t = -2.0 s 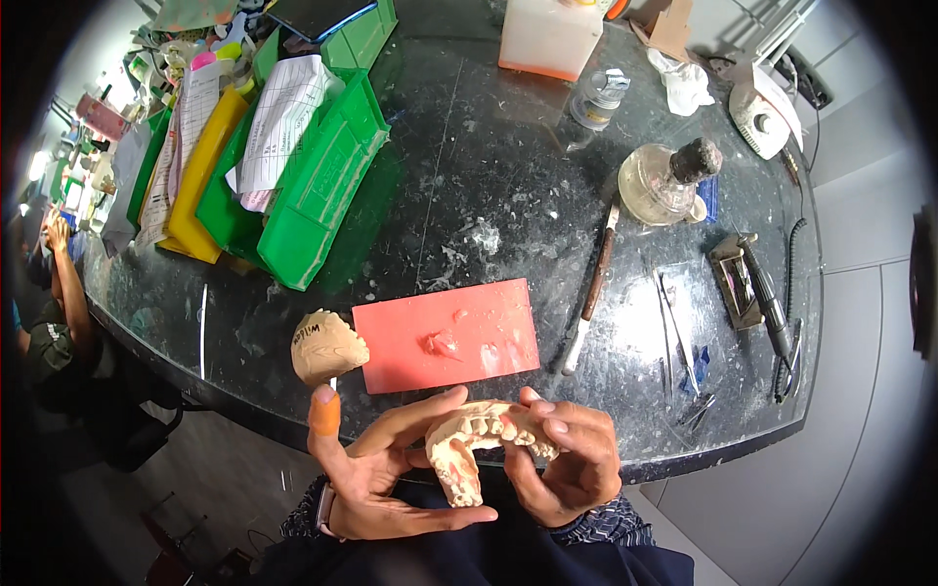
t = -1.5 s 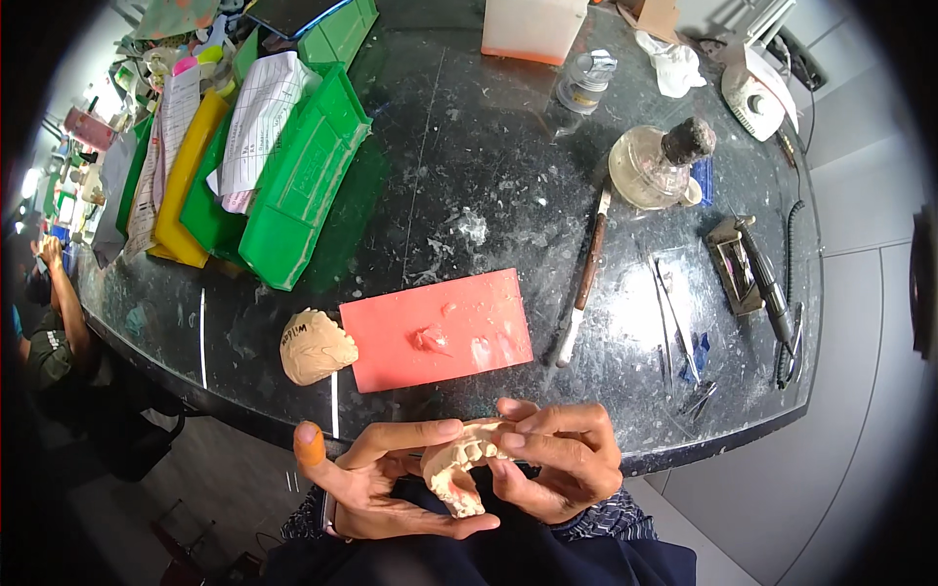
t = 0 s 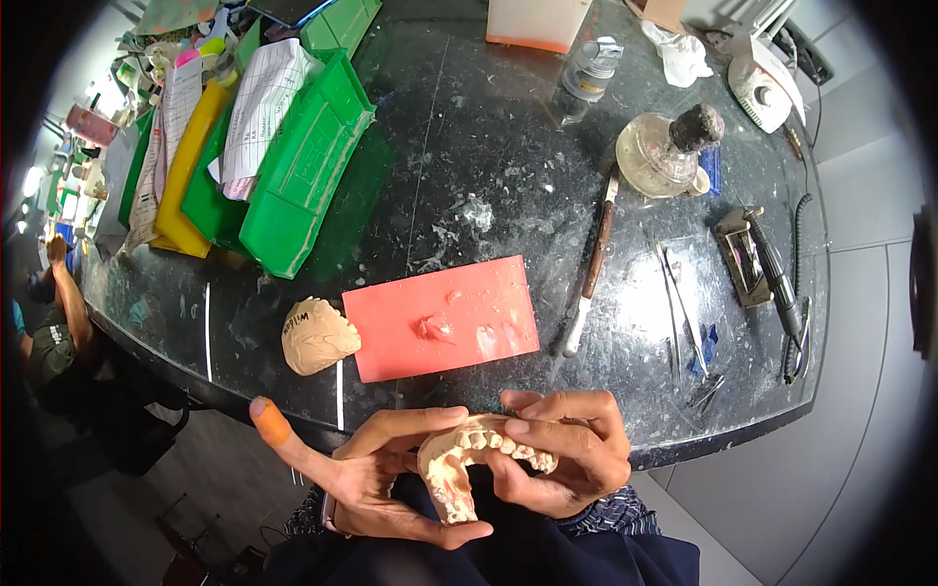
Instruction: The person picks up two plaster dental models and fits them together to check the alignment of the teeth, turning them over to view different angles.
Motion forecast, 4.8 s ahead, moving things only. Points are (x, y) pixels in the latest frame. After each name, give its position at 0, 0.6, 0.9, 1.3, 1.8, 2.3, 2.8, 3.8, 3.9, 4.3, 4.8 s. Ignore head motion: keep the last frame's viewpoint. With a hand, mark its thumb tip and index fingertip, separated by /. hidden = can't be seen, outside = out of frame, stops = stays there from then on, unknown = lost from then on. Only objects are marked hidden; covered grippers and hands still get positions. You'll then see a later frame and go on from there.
horseshoe-shaped lower plaster dental model: (472, 448) (465, 443) (464, 442) (445, 451) (446, 471) (449, 469) (475, 433) (466, 479) (466, 477) (461, 479) (445, 448)
left hand: (485, 532)/(429, 410) (474, 540)/(433, 402) (472, 540)/(434, 398) (505, 536)/(276, 372) (568, 497)/(234, 455) (585, 501)/(241, 433) (519, 514)/(259, 407) (598, 510)/(252, 460) (598, 508)/(257, 458) (596, 511)/(266, 451) (494, 524)/(387, 335)
right hand: (481, 459)/(510, 424) (484, 463)/(513, 421) (486, 460)/(512, 422) (482, 448)/(496, 410) (480, 432)/(473, 383) (482, 431)/(475, 380) (523, 451)/(559, 392) (484, 442)/(474, 388) (484, 443)/(474, 387) (480, 446)/(471, 388) (485, 459)/(501, 403)

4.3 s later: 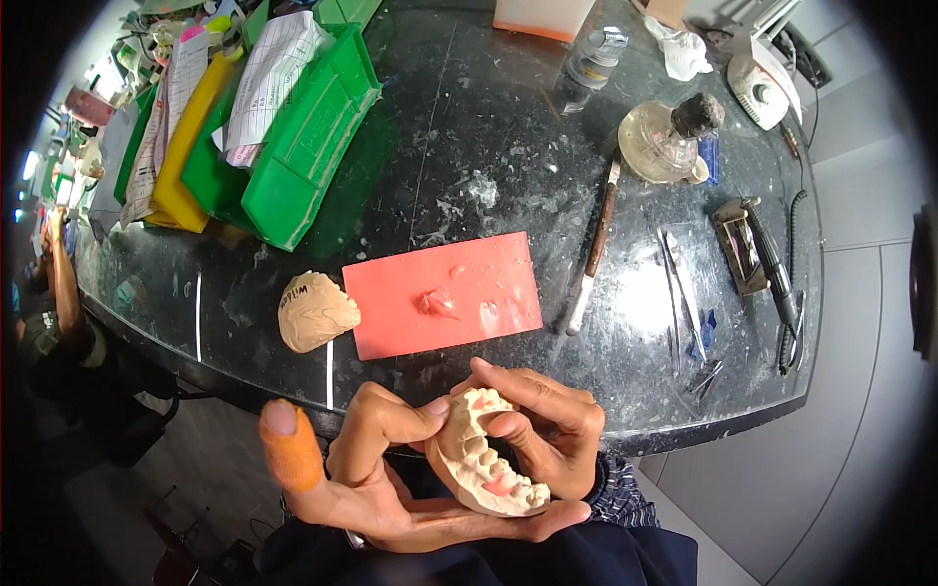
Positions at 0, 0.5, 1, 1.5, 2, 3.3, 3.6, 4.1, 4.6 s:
horseshoe-shaped lower plaster dental model: (469, 454) (450, 425) (443, 462) (433, 463) (429, 444) stops
left hand: (608, 488)/(264, 416) (504, 502)/(392, 305) (411, 424)/(477, 358) (417, 425)/(477, 363) (409, 396)/(479, 353) (410, 404)/(484, 349) (407, 395)/(482, 343) (421, 415)/(489, 343) (408, 397)/(478, 342)
right hand: (484, 424)/(475, 363) (489, 438)/(507, 378) (472, 464)/(447, 431) (460, 463)/(457, 427) (455, 450)/(447, 409) (452, 440)/(451, 409) (456, 433)/(452, 403) (450, 438)/(454, 413) (452, 435)/(451, 405)

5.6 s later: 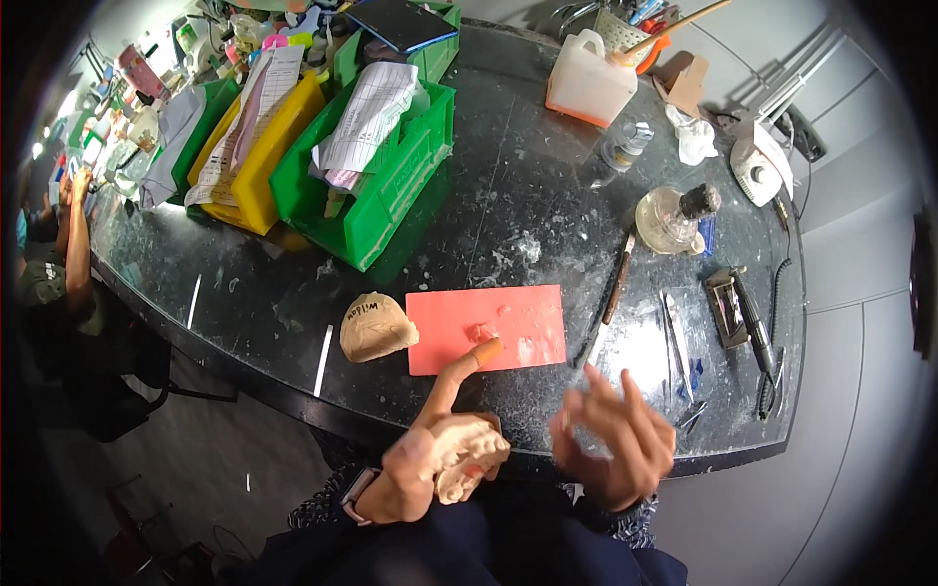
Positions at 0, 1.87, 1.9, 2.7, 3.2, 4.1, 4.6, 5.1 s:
horseshoe-shaped lower plaster dental model: (466, 447) (471, 408) (470, 408) (467, 411) (465, 402) (441, 390) (449, 422) (517, 398)
left hand: (427, 411)/(490, 348) (491, 428)/(478, 356) (490, 428)/(477, 357) (479, 433)/(474, 360) (477, 417)/(469, 356) (438, 406)/(426, 338) (443, 440)/(421, 339) (416, 412)/(334, 318)
right hand: (555, 416)/(572, 401) (503, 409)/(524, 391) (502, 409)/(524, 392) (502, 410)/(519, 392) (501, 407)/(518, 389) (562, 379)/(578, 370) (583, 408)/(560, 387) (599, 393)/(508, 354)

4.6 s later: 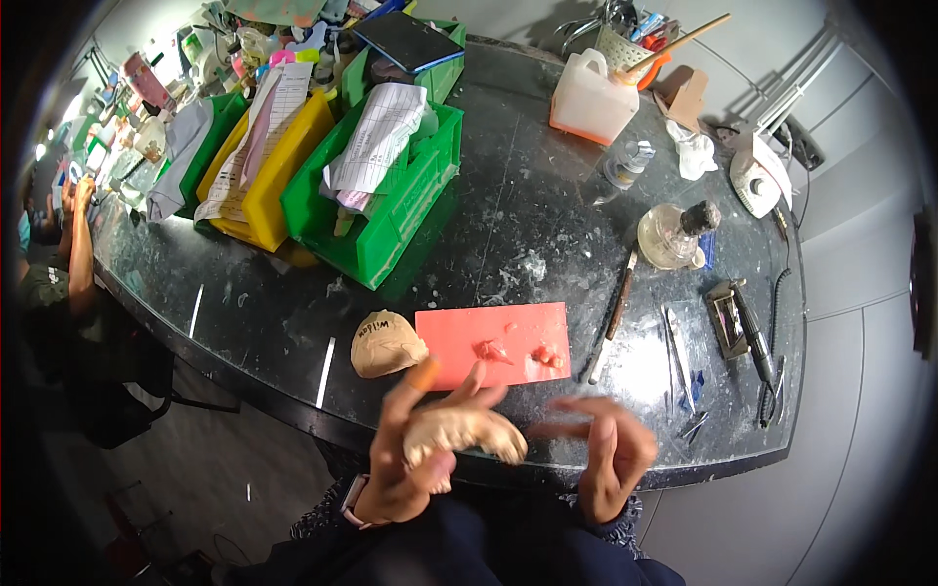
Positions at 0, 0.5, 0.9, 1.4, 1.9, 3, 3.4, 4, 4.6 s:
horseshoe-shaped lower plaster dental model: (459, 432) (521, 410) (545, 400) (540, 436) (528, 443) (518, 456) (520, 458) (512, 507) (531, 504)
upper plaster dental model with handwritten name: (387, 343) (387, 343) (387, 345) (492, 437) (483, 433) (482, 439) (483, 445) (496, 475) (519, 465)
left hand: (453, 450)/(432, 355) (428, 423)/(350, 335) (429, 359)/(335, 287) (508, 487)/(381, 335) (487, 471)/(380, 336) (437, 457)/(355, 345) (502, 495)/(369, 374) (490, 529)/(470, 402) (492, 513)/(346, 376)
right hand: (585, 418)/(562, 399) (600, 404)/(513, 368) (634, 417)/(549, 356) (512, 513)/(560, 390) (485, 517)/(555, 418) (478, 491)/(492, 500) (480, 485)/(493, 505) (499, 538)/(526, 405) (519, 535)/(533, 429)

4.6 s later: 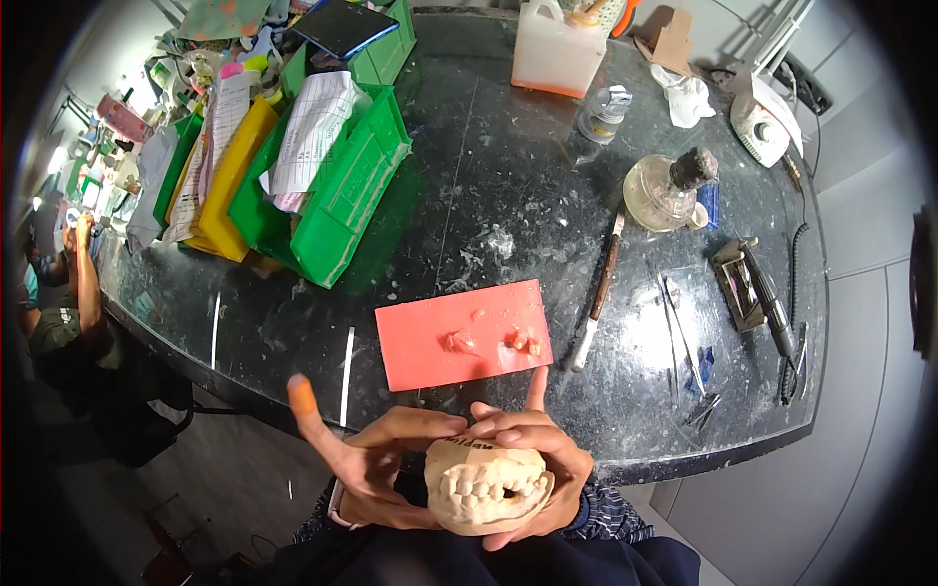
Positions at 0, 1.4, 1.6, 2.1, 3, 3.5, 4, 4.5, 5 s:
horseshoe-shaped lower plaster dental model: (492, 513) (463, 526) (462, 525) (462, 515) (461, 516) (460, 527) (544, 547) (553, 528) (544, 528)
upper plaster dental model with handwritten name: (482, 469) (469, 486) (469, 486) (471, 475) (467, 474) (471, 492) (524, 478) (567, 490) (566, 490)
left hand: (460, 517)/(294, 383) (494, 527)/(450, 419) (477, 542)/(487, 461) (486, 516)/(480, 423) (487, 527)/(484, 446) (504, 529)/(493, 456) (507, 490)/(479, 417) (516, 485)/(489, 415) (531, 488)/(502, 430)
right hand: (482, 544)/(493, 431) (486, 525)/(484, 431) (489, 518)/(491, 434) (489, 511)/(497, 433) (484, 511)/(483, 423) (480, 507)/(489, 444) (548, 520)/(526, 430) (561, 436)/(522, 432) (578, 436)/(543, 436)

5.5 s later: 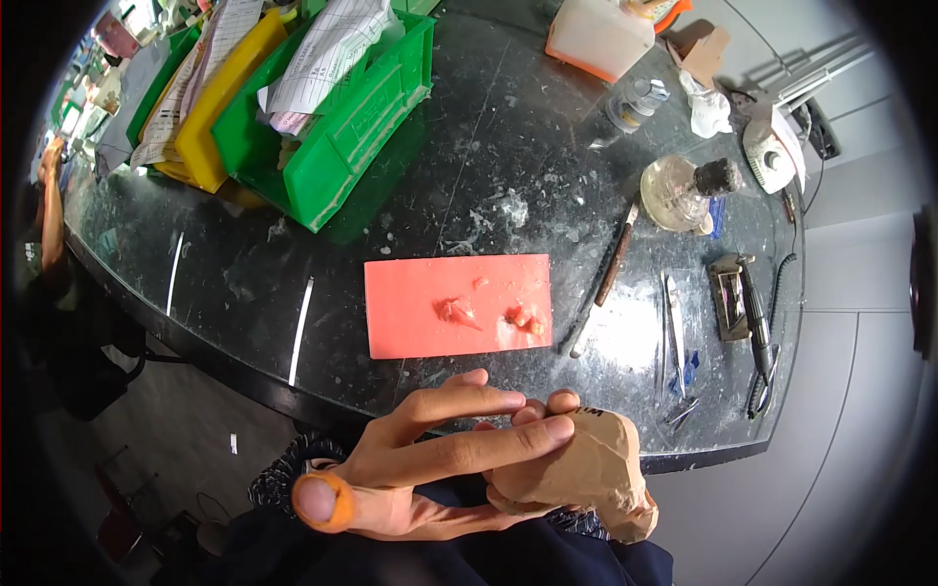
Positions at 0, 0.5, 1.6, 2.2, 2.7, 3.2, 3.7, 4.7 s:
horseshoe-shaped lower plaster dental model: (528, 507) (536, 506) (576, 472) (578, 469) (575, 456) (491, 494) (490, 504) (495, 517)
upper plaster dental model with handwritten name: (580, 466) (588, 457) (602, 411) (596, 405) (591, 396) (505, 442) (506, 449) (506, 465)
left hand: (554, 471)/(375, 433) (554, 490)/(552, 413) (589, 487)/(565, 378) (593, 477)/(554, 376) (592, 445)/(298, 331) (502, 503)/(356, 293) (504, 494)/(360, 367) (486, 513)/(338, 378)
right hand: (553, 426)/(519, 405) (540, 435)/(495, 413) (566, 444)/(507, 377) (587, 430)/(507, 389) (579, 433)/(512, 384) (482, 474)/(550, 384) (479, 485)/(556, 394) (511, 556)/(539, 414)

